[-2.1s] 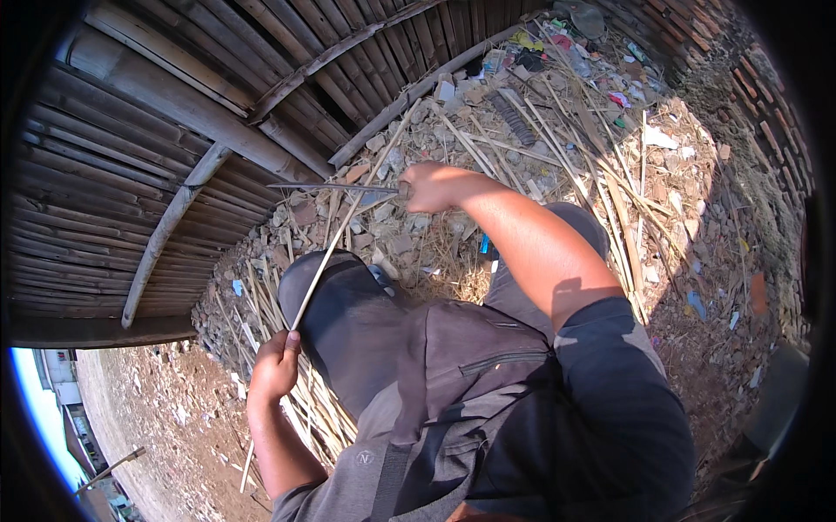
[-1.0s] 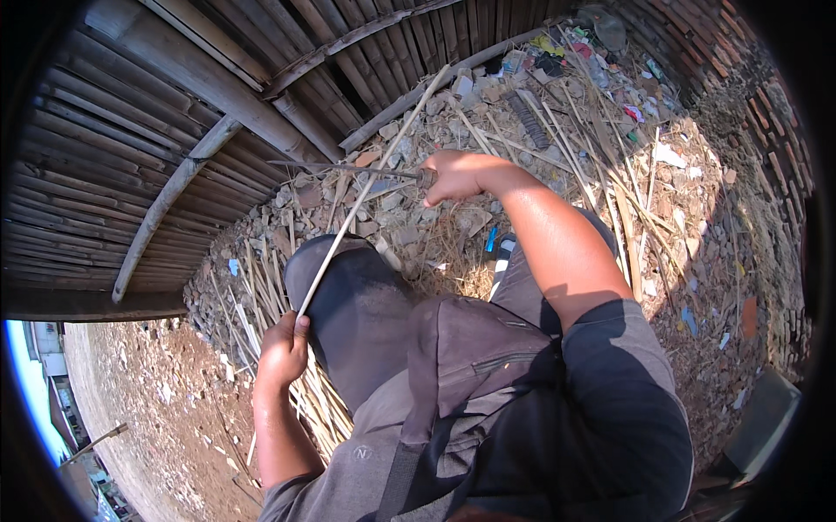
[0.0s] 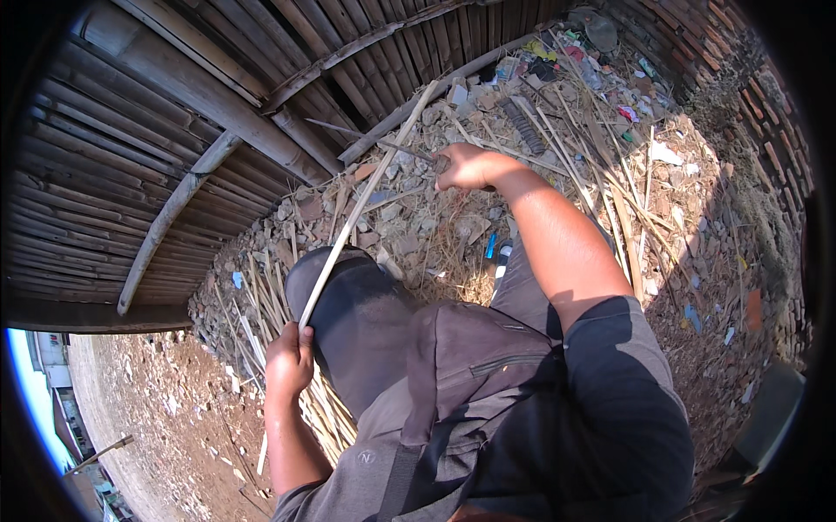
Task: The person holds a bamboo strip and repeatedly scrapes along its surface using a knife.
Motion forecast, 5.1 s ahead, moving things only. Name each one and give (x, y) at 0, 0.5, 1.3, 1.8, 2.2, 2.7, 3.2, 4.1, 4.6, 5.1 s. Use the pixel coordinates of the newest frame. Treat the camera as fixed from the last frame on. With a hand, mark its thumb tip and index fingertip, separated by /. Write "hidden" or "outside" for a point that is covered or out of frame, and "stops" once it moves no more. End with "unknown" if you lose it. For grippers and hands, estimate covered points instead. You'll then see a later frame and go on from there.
long thin bamboo strip: (334, 253) (335, 255) (336, 259) (333, 250) (330, 263) (336, 272) (338, 268) (326, 257) stops
long knife with wooden handle: (385, 142) (393, 129) (359, 213) (365, 182) (344, 228) (361, 205) (424, 105) (400, 121) (369, 189) (378, 166)
left hand: (309, 327)/(300, 339) (307, 325)/(298, 339) (305, 323)/(293, 338) (304, 323)/(294, 338) (300, 325)/(290, 340) (302, 341)/(296, 358) (304, 339)/(299, 356) (298, 338)/(294, 356) (300, 333)/(294, 349) (300, 333)/(293, 349)
right hand: (438, 192)/(436, 175) (439, 187)/(437, 170) (426, 220)/(423, 205) (428, 202)/(422, 188) (420, 216)/(414, 200) (434, 204)/(425, 180) (456, 171)/(458, 149) (449, 173)/(446, 157) (434, 215)/(429, 198) (435, 193)/(431, 181)

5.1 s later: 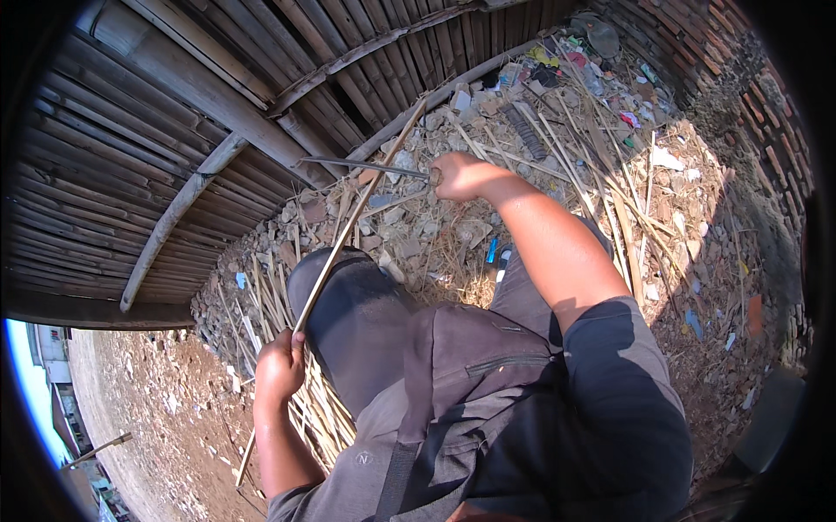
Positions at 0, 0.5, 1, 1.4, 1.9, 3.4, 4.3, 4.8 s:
long knife with wooden handle: (380, 168) (369, 172) (382, 144) (376, 144) (396, 134) (397, 142) (398, 136) (375, 185)
right hand: (437, 196)/(433, 184) (429, 202)/(424, 190) (436, 182)/(435, 163) (432, 181)/(432, 166) (439, 175)/(434, 158) (444, 184)/(441, 172) (444, 185)/(446, 171) (441, 210)/(440, 197)

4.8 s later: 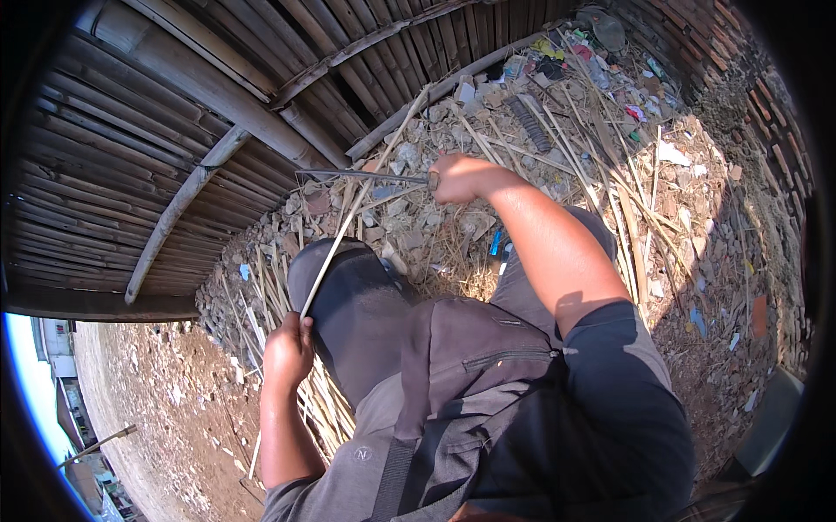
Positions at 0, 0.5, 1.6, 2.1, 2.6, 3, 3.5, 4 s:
long knife with wooden handle: (376, 176) (386, 160) (344, 221) (345, 202) (351, 193) (345, 215) (371, 134) (374, 165)
right hand: (442, 201)/(441, 188) (444, 184)/(440, 178) (425, 201)/(418, 192) (424, 195)/(422, 182) (432, 189)/(423, 178) (424, 203)/(413, 191) (435, 172)/(430, 151) (435, 193)/(428, 183)

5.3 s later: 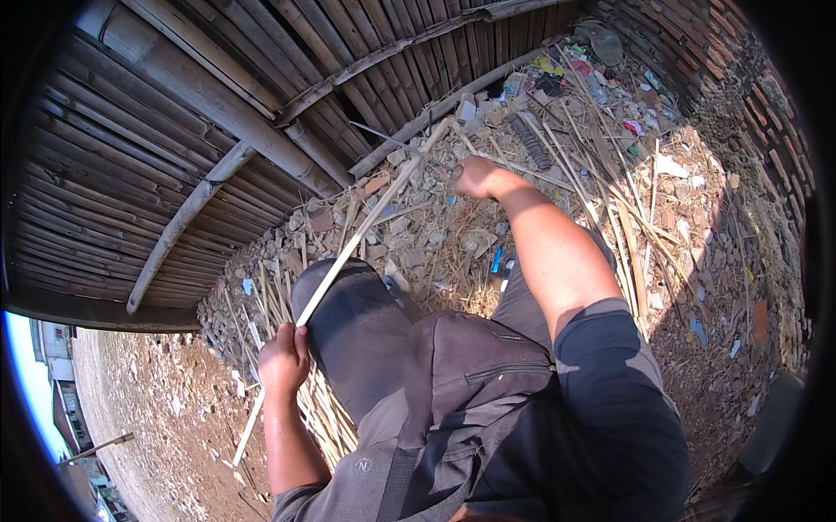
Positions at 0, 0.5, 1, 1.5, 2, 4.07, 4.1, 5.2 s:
long thin bamboo strip: (334, 271) (337, 276) (335, 273) (330, 266) (314, 274) (331, 291) stops
long knife with wooden handle: (415, 151) (430, 146) (426, 138) (410, 134) (393, 146) (343, 236) (340, 246) (433, 125)
left hand: (301, 328)/(294, 335) (298, 329)/(289, 337) (295, 333)/(287, 340) (291, 343)/(287, 350) (284, 354)/(279, 362) (308, 365)/(302, 375) (308, 364)/(301, 374) (305, 354)/(298, 368)
right hand: (454, 192)/(456, 190) (463, 185)/(462, 181) (458, 187)/(456, 173) (450, 188)/(447, 176) (446, 191)/(437, 177) (420, 227)/(410, 218) (419, 230)/(410, 223) (457, 172)/(458, 160)

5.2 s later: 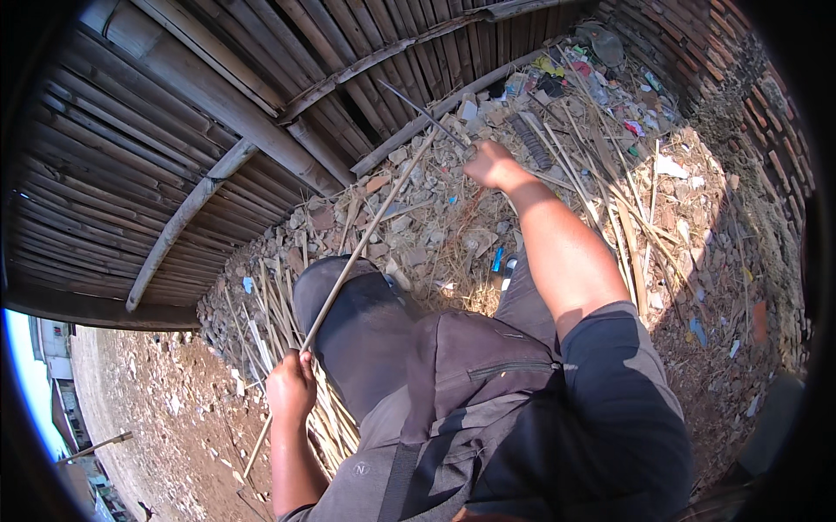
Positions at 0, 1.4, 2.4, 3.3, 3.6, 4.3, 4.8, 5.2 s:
long thin bamboo strip: (338, 284) (332, 270) (329, 276) (322, 269) (318, 270) (332, 269) (337, 264) (340, 269)
long knife with wooden handle: (436, 123) (383, 165) (408, 137) (410, 148) (381, 129) (338, 233) (367, 174) (343, 234)
right hand: (460, 169)/(461, 157) (434, 198)/(428, 189) (452, 175)/(451, 161) (442, 187)/(450, 164) (423, 179)/(427, 156) (414, 227)/(404, 217) (428, 203)/(423, 192) (418, 228)/(410, 213)

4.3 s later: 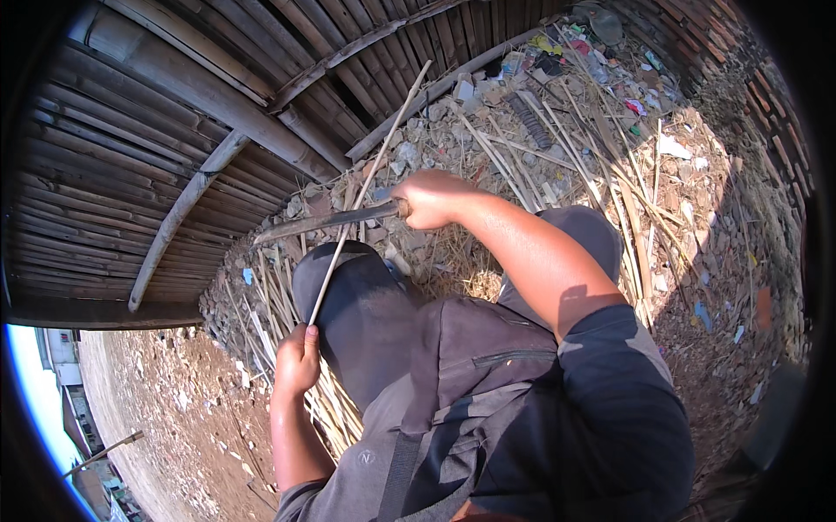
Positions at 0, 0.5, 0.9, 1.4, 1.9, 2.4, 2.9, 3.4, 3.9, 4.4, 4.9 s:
long knife with wooden handle: (341, 218) (370, 158) (347, 218) (375, 166) (371, 158) (380, 162) (399, 134) (368, 196) (393, 136) (398, 129) (373, 157)
right hand: (418, 210)/(408, 201) (432, 186)/(427, 175) (422, 211)/(414, 197) (425, 196)/(426, 184) (434, 187)/(428, 176) (433, 200)/(428, 185) (447, 178)/(442, 174) (427, 221)/(425, 211) (438, 183)/(433, 177) (440, 177)/(439, 171) (430, 190)/(427, 183)

